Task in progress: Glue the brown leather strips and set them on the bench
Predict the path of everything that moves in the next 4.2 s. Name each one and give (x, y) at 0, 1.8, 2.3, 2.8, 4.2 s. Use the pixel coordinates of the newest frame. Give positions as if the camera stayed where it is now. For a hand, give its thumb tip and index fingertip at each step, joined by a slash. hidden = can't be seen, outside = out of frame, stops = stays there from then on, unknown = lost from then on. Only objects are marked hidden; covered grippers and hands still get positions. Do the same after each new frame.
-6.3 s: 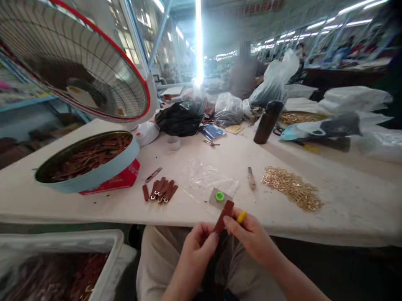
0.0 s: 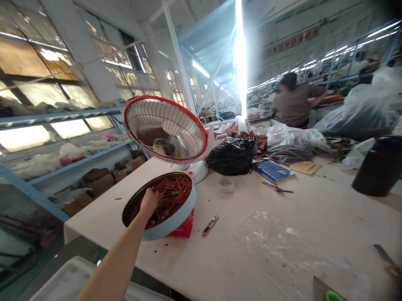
yellow-handled awl: hidden hidden hidden outside (299, 300)
bunch of brown leather strips: hidden (235, 249) (237, 244) (268, 263) (263, 294)
left hand: (159, 190)/(156, 191) (237, 256)/(227, 240) (243, 245)/(238, 245) (269, 265)/(265, 256) (266, 294)/(260, 284)

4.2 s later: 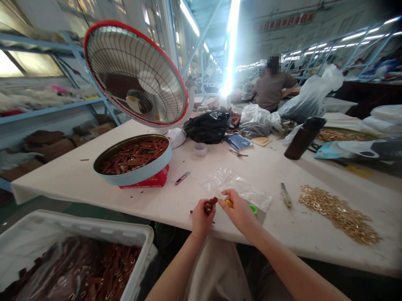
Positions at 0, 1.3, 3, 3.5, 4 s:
yellow-handled awl: (229, 202) (224, 217) (319, 224) (322, 222) (332, 230)
bunch of brown leather strips: (210, 206) (211, 205) (239, 216) (234, 216) (240, 223)
brown leather strip: hidden hidden (237, 218) (232, 219) (240, 228)
left hand: (212, 207)/(210, 203) (218, 200)/(216, 202) (255, 213)/(245, 215) (246, 213)/(238, 218) (257, 223)/(247, 223)
right hand: (220, 200)/(220, 196) (225, 215)/(223, 215) (315, 218)/(305, 214) (323, 218)/(318, 219) (318, 225)/(320, 227)

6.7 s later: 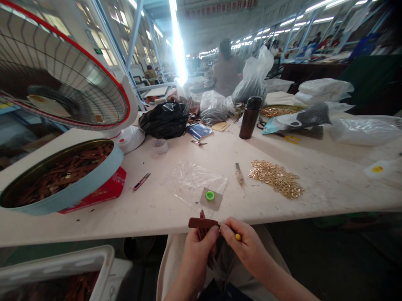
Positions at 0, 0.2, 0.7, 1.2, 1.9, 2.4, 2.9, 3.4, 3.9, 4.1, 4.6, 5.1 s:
yellow-handled awl: (237, 236) (233, 234) (230, 236) (227, 238) (235, 237) (238, 233) (241, 233) (241, 233) (240, 228) (249, 221) (239, 188) (225, 183)
bunch of brown leather strips: (204, 232) (204, 227) (204, 235) (198, 230) (201, 232) (210, 235) (212, 236) (211, 232) (207, 229) (205, 225) (188, 204) (187, 201)
brown leather strip: (203, 223) (209, 229) (210, 232) (206, 228) (209, 221) (228, 228) (234, 221) (230, 217) (227, 213) (223, 212) (200, 191) (197, 191)
left hand: (216, 226)/(213, 234) (216, 228)/(214, 234) (214, 234)/(211, 240) (212, 229)/(208, 234) (217, 231)/(212, 238) (225, 239)/(220, 242) (223, 239)/(217, 243) (222, 233)/(218, 239) (223, 229)/(220, 233) (219, 225)/(216, 228) (198, 199)/(195, 205) (195, 196)/(194, 203)
right hand: (222, 227)/(227, 242) (219, 229)/(224, 241) (215, 229)/(221, 242) (215, 232)/(219, 244) (216, 233)/(220, 243) (220, 230)/(221, 232) (221, 233)/(220, 232) (223, 224)/(218, 226) (223, 218)/(220, 224) (235, 211)/(233, 227) (235, 176)/(230, 188) (219, 173)/(218, 184)

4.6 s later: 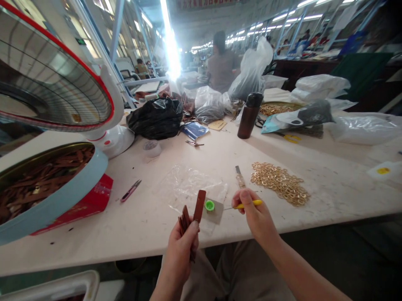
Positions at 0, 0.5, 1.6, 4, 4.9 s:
yellow-handled awl: (247, 205) (228, 195) (236, 199) hidden (264, 283)
brown leather strip: (199, 207) (196, 205) (196, 210) hidden (262, 265)
right hand: (242, 191)/(236, 203) (221, 184)/(220, 196) (232, 186)/(226, 200) unknown

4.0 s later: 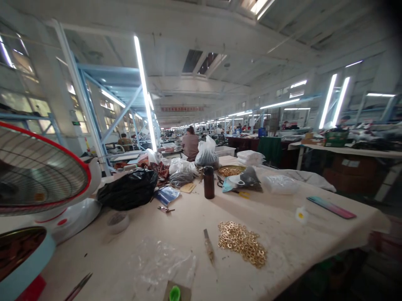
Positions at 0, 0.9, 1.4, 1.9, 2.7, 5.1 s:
yellow-handled awl: hidden outside outside outside outside (227, 272)

